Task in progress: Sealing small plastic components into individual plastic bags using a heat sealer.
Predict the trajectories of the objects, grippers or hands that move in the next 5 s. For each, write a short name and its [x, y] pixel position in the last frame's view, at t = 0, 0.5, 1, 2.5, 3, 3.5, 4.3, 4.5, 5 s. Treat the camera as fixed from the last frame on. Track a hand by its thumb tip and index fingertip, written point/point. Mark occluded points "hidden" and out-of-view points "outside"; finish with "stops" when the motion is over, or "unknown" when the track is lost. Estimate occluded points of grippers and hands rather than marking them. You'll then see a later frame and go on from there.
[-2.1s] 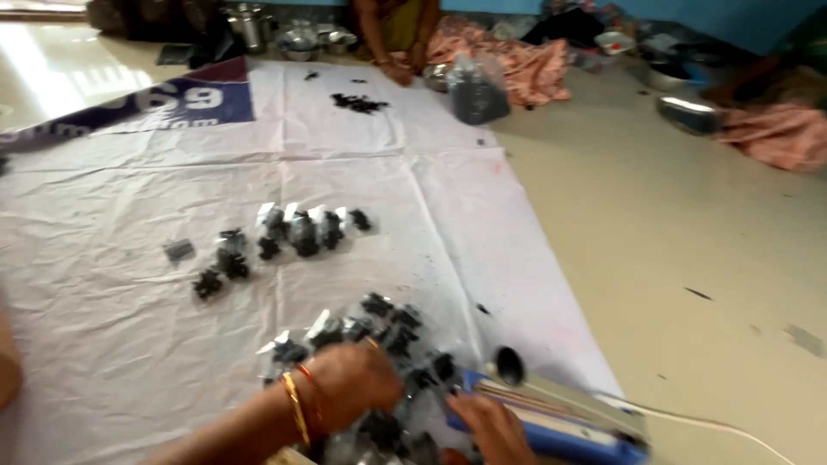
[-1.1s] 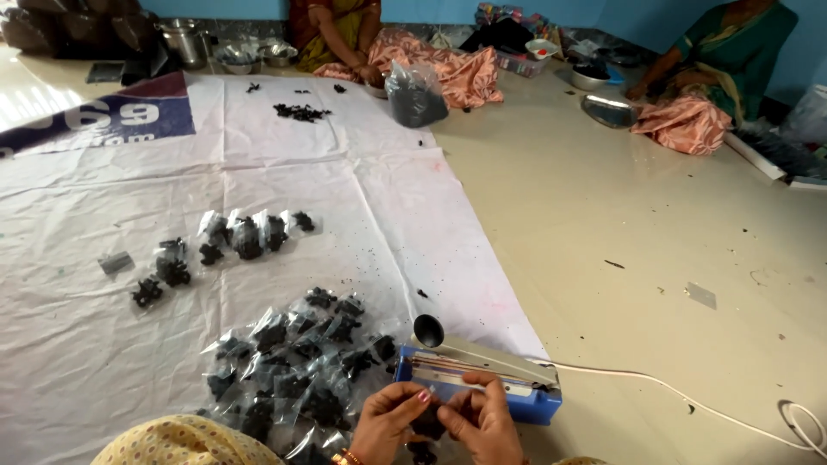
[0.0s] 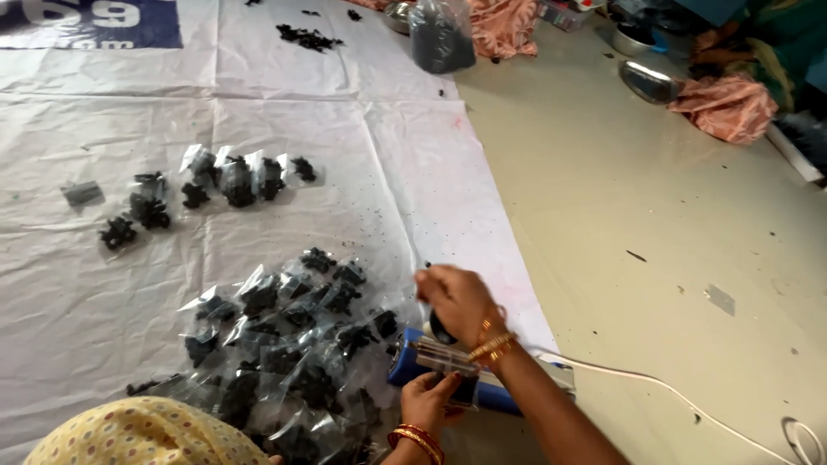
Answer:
small clear bag of black parts: [118, 232] [118, 232] [118, 232] [118, 232] [139, 224] [239, 260] [449, 457] [458, 442] [451, 393]
left hand: [455, 373]/[457, 381] [458, 372]/[460, 382] [451, 375]/[456, 378] [322, 367]/[304, 365] [134, 222]/[93, 198] [219, 265]/[233, 261] [446, 440]/[449, 391] [453, 430]/[459, 416] [445, 379]/[444, 385]
right hand: [425, 272]/[431, 286] [395, 298]/[424, 320] [391, 302]/[417, 318] unknown

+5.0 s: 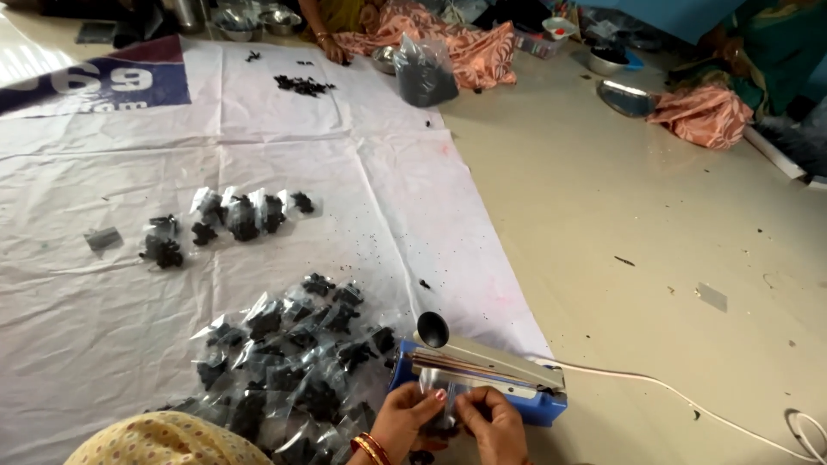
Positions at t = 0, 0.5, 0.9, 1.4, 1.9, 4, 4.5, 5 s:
small clear bag of black parts: [442, 406] [442, 392] [438, 388] [428, 392] [424, 390] hidden hidden hidden
small clear bag of black parts: [163, 249] [163, 249] [163, 249] [163, 249] [163, 249] [163, 249] [174, 238] [296, 290]
left hand: [439, 394]/[439, 400] [436, 389]/[438, 389] [440, 388]/[442, 394] [446, 387]/[445, 397] [446, 387]/[446, 395] [211, 278]/[195, 265] [188, 252]/[161, 239] [279, 292]/[274, 278]
right hand: [459, 401]/[461, 400] [458, 383]/[462, 392] [466, 379]/[474, 385] [390, 303]/[414, 327] [378, 319]/[400, 336] unknown

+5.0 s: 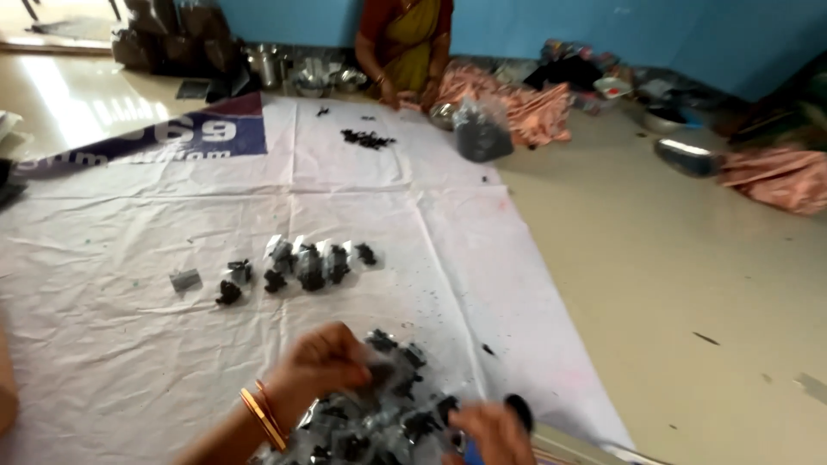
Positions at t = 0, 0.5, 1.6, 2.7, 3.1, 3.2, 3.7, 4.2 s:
blue heat sealer with black-knobbed lever: [549, 448] [549, 448] [549, 448] [549, 448] outside outside outside outside
small clear bag of black parts: [376, 372] outside outside outside outside stops
left hand: [356, 370]/[351, 355] outside outside outside outside outside outside outside

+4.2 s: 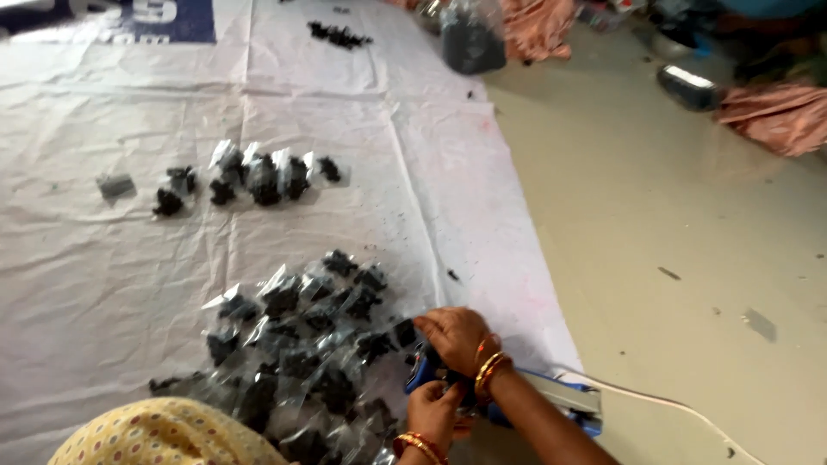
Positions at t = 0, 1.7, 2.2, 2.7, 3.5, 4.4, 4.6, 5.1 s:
small clear bag of black parts: [168, 203] [168, 203] [203, 193] [297, 263] [488, 445] [468, 399] [469, 395] [477, 390]
left hand: [460, 381]/[461, 393] [190, 211]/[163, 199] [193, 213]/[182, 211] [275, 263]/[271, 251] [465, 410]/[469, 399] [449, 377]/[453, 385] [445, 371]/[454, 381] [460, 374]/[461, 390]

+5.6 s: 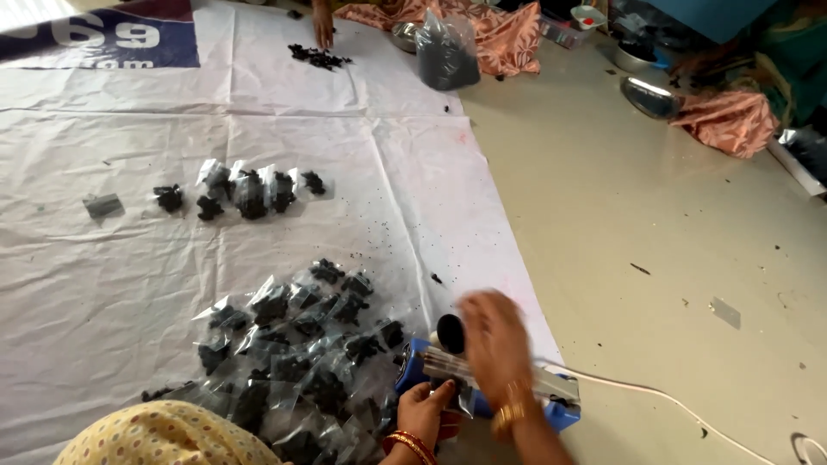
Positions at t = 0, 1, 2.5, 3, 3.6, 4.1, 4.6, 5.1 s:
small clear bag of black parts: [251, 198] [251, 198] [251, 198] [253, 180] [331, 271] [441, 398] [438, 382] [439, 381]
left hand: [448, 379]/[447, 392] [445, 377]/[446, 395] [281, 297]/[268, 296] [247, 184]/[253, 174] [381, 363]/[380, 355] [435, 383]/[435, 379] [423, 362]/[429, 365] [423, 359]/[429, 362]
right hand: [467, 307]/[468, 314] [392, 311]/[412, 330] unknown

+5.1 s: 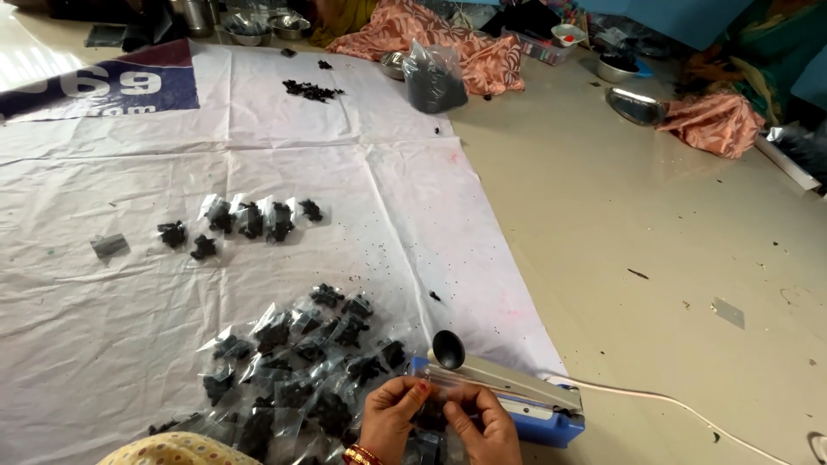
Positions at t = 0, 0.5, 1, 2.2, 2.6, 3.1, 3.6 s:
left hand: [422, 383]/[428, 386] [433, 394]/[438, 392] [445, 399]/[446, 403] [450, 396]/[451, 396] [455, 390]/[454, 399] [453, 391]/[448, 399] [448, 407]/[445, 408]
right hand: [451, 403]/[450, 397] [461, 400]/[460, 398] [490, 355]/[493, 354] [391, 333]/[417, 348] [388, 337]/[415, 352] [388, 337]/[415, 350] [440, 309]/[435, 310]

